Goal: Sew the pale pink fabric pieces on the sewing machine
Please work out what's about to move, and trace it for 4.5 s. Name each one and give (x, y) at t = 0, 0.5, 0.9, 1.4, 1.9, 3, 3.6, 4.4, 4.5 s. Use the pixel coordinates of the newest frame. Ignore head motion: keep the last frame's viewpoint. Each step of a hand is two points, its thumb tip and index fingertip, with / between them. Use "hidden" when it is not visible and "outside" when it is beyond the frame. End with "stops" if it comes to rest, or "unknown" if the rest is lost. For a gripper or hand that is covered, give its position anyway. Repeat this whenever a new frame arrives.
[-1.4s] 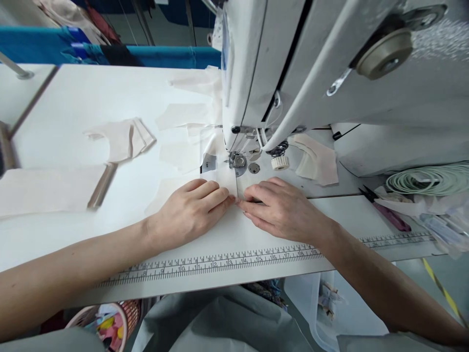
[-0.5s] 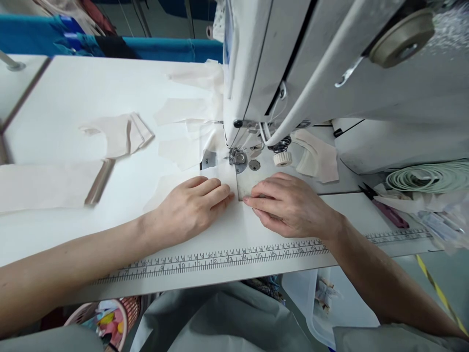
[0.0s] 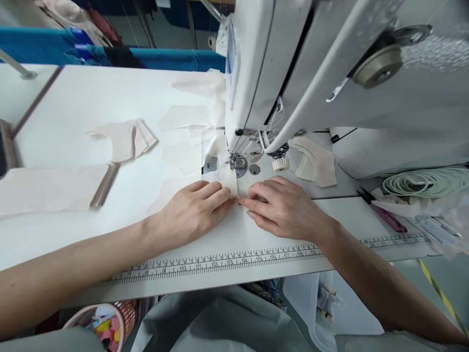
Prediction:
layered pale pink fabric panel: (219, 182) (217, 184) (216, 187) (211, 192) (212, 192) (216, 193) (214, 184) (213, 179) (214, 177)
left hand: (225, 203)/(227, 202) (232, 214)/(232, 204) (216, 197)/(213, 192) (188, 197)/(205, 197) (191, 192)/(209, 187) (206, 191)/(214, 187) (233, 226)/(239, 203) (231, 218)/(236, 199) (230, 216)/(236, 197)
right hand: (250, 210)/(237, 201) (249, 208)/(237, 201) (250, 208)/(237, 200) (251, 208)/(237, 200) (250, 207)/(237, 200) (251, 209)/(238, 201) (250, 208)/(237, 202) (248, 201)/(235, 193) (247, 199)/(235, 192)

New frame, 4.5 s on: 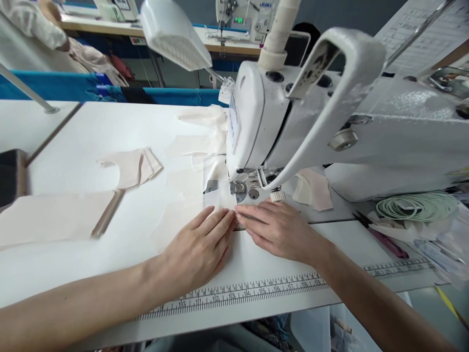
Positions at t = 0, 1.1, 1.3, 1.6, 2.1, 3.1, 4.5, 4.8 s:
layered pale pink fabric panel: (215, 203) (215, 194) (216, 193) (216, 192) (215, 193) (214, 191) (210, 197) (210, 193)
left hand: (232, 244)/(237, 223) (222, 223)/(237, 207) (223, 217)/(236, 205) (221, 211)/(230, 205) (225, 211)/(230, 205) (227, 214)/(236, 208) (229, 231)/(238, 214) (229, 227)/(237, 210)
right hand: (248, 225)/(236, 218) (257, 219)/(242, 213) (257, 221)/(241, 214) (258, 222)/(241, 214) (256, 221)/(241, 213) (255, 221)/(238, 214) (256, 220)/(238, 212) (255, 218)/(238, 209)

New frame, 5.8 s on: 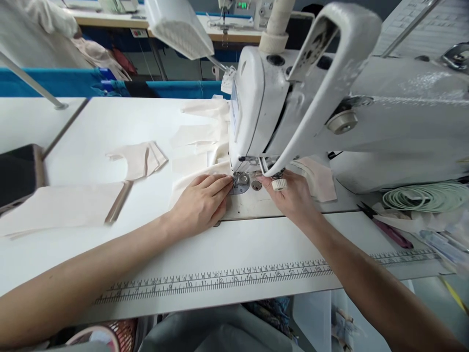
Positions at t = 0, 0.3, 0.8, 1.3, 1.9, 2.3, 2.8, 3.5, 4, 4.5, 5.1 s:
layered pale pink fabric panel: (204, 172) (205, 172) (209, 154) (205, 162) stops
small curved pale pink fabric piece: (136, 159) (136, 159) (136, 159) (136, 161) (214, 226) (227, 224) (226, 209) (230, 208) stops
long pale pink fabric piece: (66, 206) (66, 206) (66, 206) (66, 206) (66, 206) (66, 206) (66, 206) (89, 209) (129, 248) (163, 262) (156, 267)
left hand: (227, 199)/(235, 184) (227, 199)/(235, 184) (209, 155)/(214, 144) (130, 172)/(132, 175) (218, 255)/(230, 237) (211, 243)/(221, 219) (212, 216)/(215, 192) (85, 216)/(89, 214) (116, 237)/(123, 235) (181, 312)/(178, 263) (171, 271)/(181, 245)
right hand: (261, 177)/(262, 184) (262, 180)/(264, 187) (262, 196)/(257, 193) (263, 199)/(256, 194) (251, 213)/(241, 208) (236, 223)/(228, 209) (244, 213)/(234, 200) (251, 213)/(239, 202) (254, 209)/(241, 202) (248, 222)/(238, 225) (254, 220)/(238, 213)

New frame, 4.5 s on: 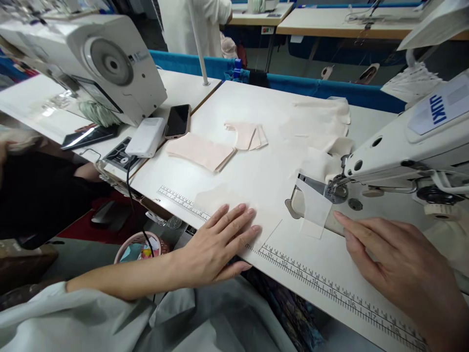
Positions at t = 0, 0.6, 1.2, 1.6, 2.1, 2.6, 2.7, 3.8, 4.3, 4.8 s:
small curved pale pink fabric piece: (315, 207) (315, 207) (315, 207) (315, 207) (315, 207) (315, 207) (315, 207) (315, 207) (315, 207) (319, 217)
long pale pink fabric piece: (245, 217) (251, 217) (241, 213) (285, 243) (317, 206) (311, 202) (311, 202) (309, 203) stops
left hand: (248, 261)/(259, 225) (257, 227)/(273, 212) (235, 250)/(255, 242) (275, 234)/(273, 240) (329, 197)/(315, 201) (322, 190)/(316, 194) (324, 190)/(316, 194) (314, 190)/(310, 193) stops
right hand: (349, 230)/(333, 227) (352, 234)/(338, 216) (352, 238)/(331, 220) (320, 300)/(296, 289) (331, 244)/(304, 231) (322, 232)/(301, 222) (320, 232)/(301, 222) (328, 233)/(306, 223) (332, 236)/(308, 231) (348, 217)/(336, 203)

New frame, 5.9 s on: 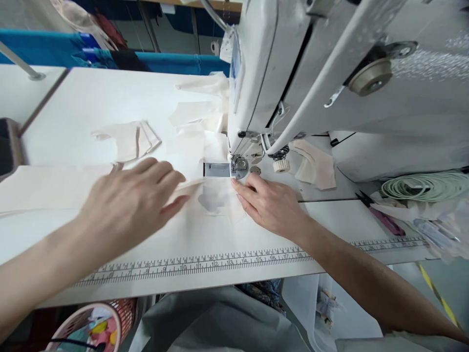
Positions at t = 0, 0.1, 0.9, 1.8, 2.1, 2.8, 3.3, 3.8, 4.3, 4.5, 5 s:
long pale pink fabric piece: (207, 197) (210, 192) (215, 192) (215, 192) (211, 191) (211, 193) (210, 192) (206, 198) (206, 198) (201, 198) (207, 196)
left hand: (188, 194)/(178, 186) (212, 214)/(211, 211) (216, 211)/(219, 213) (217, 215)/(218, 215) (222, 216)/(226, 214) (223, 215)/(226, 216) (228, 220)/(228, 218) (181, 200)/(178, 198) (185, 195)/(181, 188) (170, 184)/(178, 178) (193, 200)/(203, 190)

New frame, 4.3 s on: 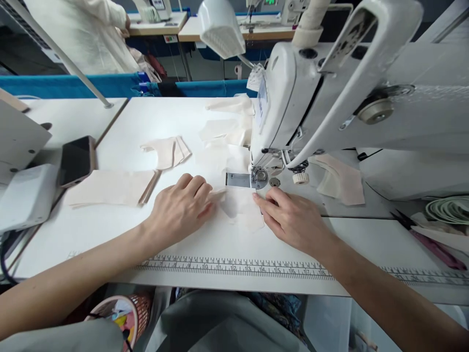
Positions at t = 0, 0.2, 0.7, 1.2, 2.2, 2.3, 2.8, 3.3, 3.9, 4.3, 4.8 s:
small curved pale pink fabric piece: (347, 180) (347, 180) (347, 180) (347, 180) (347, 180) (347, 180) (346, 174) (361, 181) outside (373, 267) (289, 257)
left hand: (210, 200)/(207, 194) (198, 190)/(205, 185) (217, 205)/(226, 197) (239, 227)/(241, 224) (248, 228)/(249, 224) (247, 229)/(252, 224) (299, 253)/(308, 252) (348, 211)/(355, 209) (355, 205)/(362, 199) (386, 244)/(357, 256) (282, 255)/(251, 258)
right hand: (264, 206)/(254, 197) (266, 206)/(255, 197) (266, 207)/(255, 197) (266, 207)/(254, 196) (264, 208)/(252, 196) (264, 208)/(252, 195) (355, 194)/(355, 188) (378, 190)/(359, 187) outside (437, 273)/(409, 271) (366, 269)/(345, 254)

